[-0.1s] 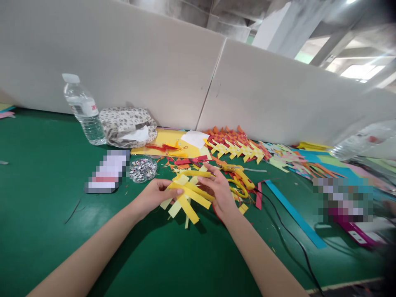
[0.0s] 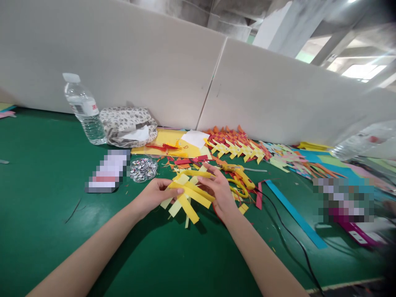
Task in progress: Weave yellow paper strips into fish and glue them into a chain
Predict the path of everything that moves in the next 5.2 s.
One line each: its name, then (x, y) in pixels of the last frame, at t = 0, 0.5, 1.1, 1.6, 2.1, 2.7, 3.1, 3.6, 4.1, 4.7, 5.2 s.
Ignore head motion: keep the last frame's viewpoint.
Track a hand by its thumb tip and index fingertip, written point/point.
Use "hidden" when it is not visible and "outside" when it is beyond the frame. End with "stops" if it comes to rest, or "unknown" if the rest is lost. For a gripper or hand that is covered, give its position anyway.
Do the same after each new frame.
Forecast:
left hand: (185, 192)/(181, 197) (184, 190)/(181, 196) (182, 186)/(179, 174) (185, 194)/(188, 188) (184, 194)/(182, 182) (183, 189)/(181, 169) (184, 189)/(183, 173) (184, 187)/(180, 176) (185, 190)/(180, 183) (187, 189)/(181, 174) (185, 182)/(183, 180)
right hand: (199, 177)/(204, 163) (199, 176)/(199, 176) (200, 175)/(199, 174) (203, 175)/(199, 172) (199, 179)/(195, 174) (195, 182)/(195, 171) (195, 183)/(195, 174) (192, 183)/(195, 167) (187, 190)/(194, 166) (189, 189)/(193, 167) (190, 186)/(192, 167)

